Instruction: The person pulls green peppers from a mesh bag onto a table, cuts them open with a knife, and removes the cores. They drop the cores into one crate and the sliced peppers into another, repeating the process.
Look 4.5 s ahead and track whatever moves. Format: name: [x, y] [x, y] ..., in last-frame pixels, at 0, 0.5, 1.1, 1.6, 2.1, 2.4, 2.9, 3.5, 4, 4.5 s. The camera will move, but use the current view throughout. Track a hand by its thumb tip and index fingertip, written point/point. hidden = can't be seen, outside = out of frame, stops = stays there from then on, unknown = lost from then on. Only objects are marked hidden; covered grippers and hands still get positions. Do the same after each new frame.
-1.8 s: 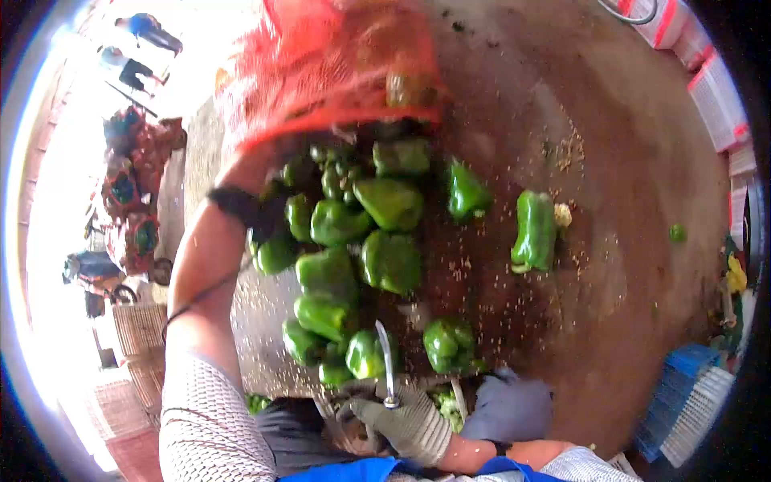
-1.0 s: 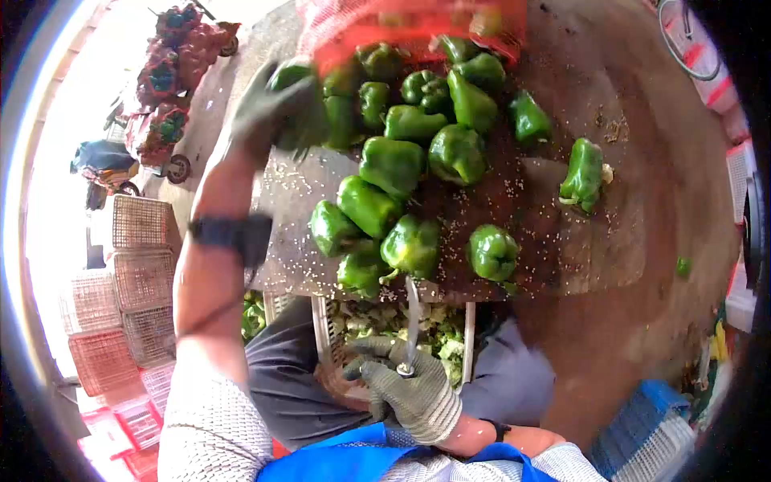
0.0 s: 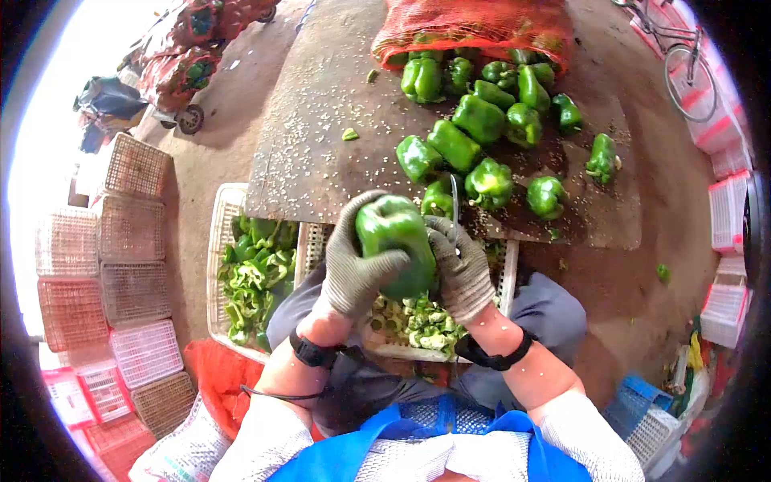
small curved knife: [455, 223] [445, 253] [409, 270] [408, 260] [456, 245] [470, 259] [483, 256] [511, 217] [409, 206] [311, 137]
green bell pepper: [396, 246] [419, 225] [390, 218] [343, 196] [426, 237] [441, 259] [449, 279] [460, 264] [407, 300] [296, 227]
left hand: [413, 259]/[379, 195] [441, 262]/[401, 188] [350, 187]/[380, 180] [319, 170]/[346, 172] [446, 254]/[422, 211] [451, 292]/[434, 222] [446, 269]/[453, 241] [427, 243]/[435, 218] [363, 316]/[406, 298] [220, 243]/[241, 216]
right hand: [433, 236]/[425, 224] [427, 284]/[421, 281] [399, 290]/[399, 287] [407, 285]/[414, 289] [420, 291]/[437, 239] [432, 309]/[450, 247] [453, 307]/[458, 268] [489, 301]/[471, 257] [399, 256]/[392, 253] [345, 264]/[345, 239]

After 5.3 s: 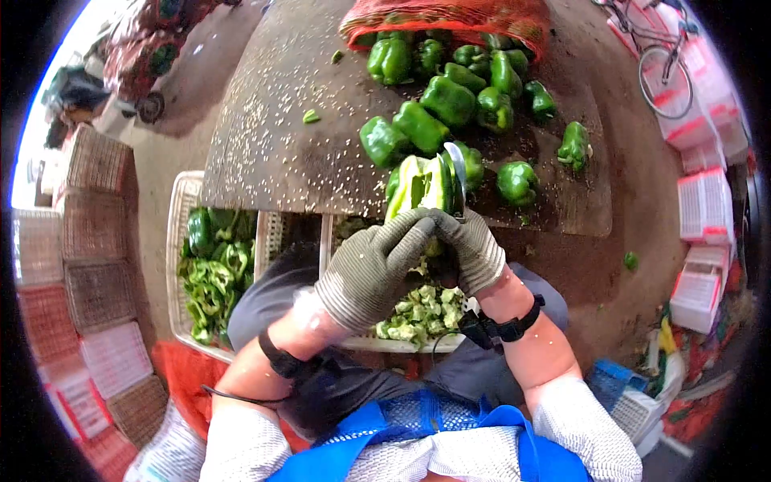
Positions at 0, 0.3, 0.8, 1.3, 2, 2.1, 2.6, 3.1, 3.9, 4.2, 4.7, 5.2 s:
small curved knife: [458, 181] [477, 195] [476, 216] [466, 186] [461, 242] [487, 225] [496, 197] [506, 217] [473, 244] [452, 246] [410, 251] [476, 222]
green bell pepper: [422, 193] [453, 204] [446, 237] [431, 222] [221, 270] [224, 249] hidden hidden hidden hidden hidden hidden
green bell pepper: hidden hidden hidden hidden hidden hidden hidden [416, 49] [426, 210] [430, 230] [409, 181] [400, 215]
red mesh bag of peppers: [448, 18] [448, 18] [448, 18] [448, 18] [448, 18] [448, 18] outside [487, 8] [515, 55] stops
left hand: [410, 267]/[429, 221] [444, 260]/[443, 219] [438, 276]/[433, 250] [402, 287]/[405, 236] [222, 289]/[201, 257] [235, 254]/[221, 221] [415, 35]/[409, 27] [429, 44]/[429, 33] [451, 246]/[394, 156] [443, 275]/[427, 184] [400, 163]/[363, 126] [407, 211]/[398, 165]
right hand: [434, 209]/[417, 205] [444, 220]/[438, 207] [450, 252]/[434, 234] [460, 219]/[428, 215] [448, 268]/[406, 259] [468, 252]/[429, 250] [472, 216]/[456, 211] [497, 238]/[478, 226] [447, 284]/[436, 270] [428, 288]/[413, 276] [391, 278]/[386, 277] [433, 255]/[432, 237]

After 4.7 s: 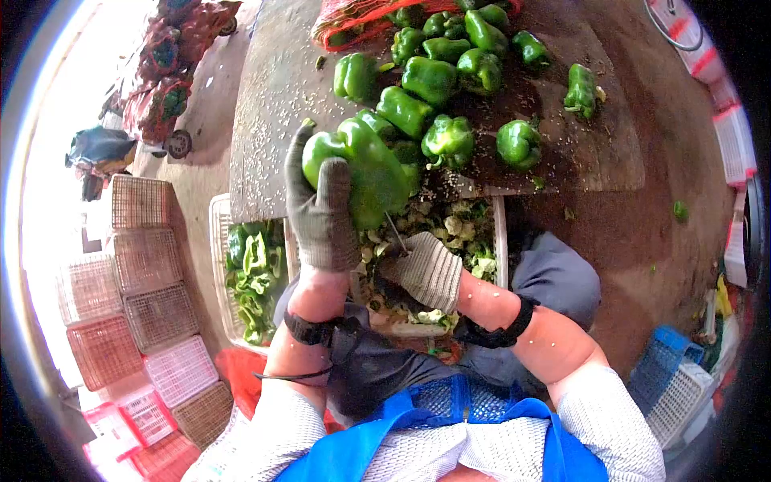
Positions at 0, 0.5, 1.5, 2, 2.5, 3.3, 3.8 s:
small curved knife: [398, 236] [451, 197] [476, 181] [428, 210] [466, 190] [441, 202] [445, 210]
green bell pepper: [359, 172] [362, 205] [401, 228] [357, 266] [398, 249] [414, 236] [426, 234]
left hand: [333, 160]/[312, 133] [353, 202]/[362, 157] [352, 214]/[386, 185] [309, 289]/[328, 223] [340, 256]/[338, 205] [405, 281]/[404, 237] [424, 275]/[417, 233]
right hand: [380, 266]/[378, 265] [407, 239]/[412, 220] [437, 251]/[425, 197] [399, 288]/[394, 227] [434, 277]/[427, 235] [413, 250]/[400, 236] [416, 248]/[418, 249]

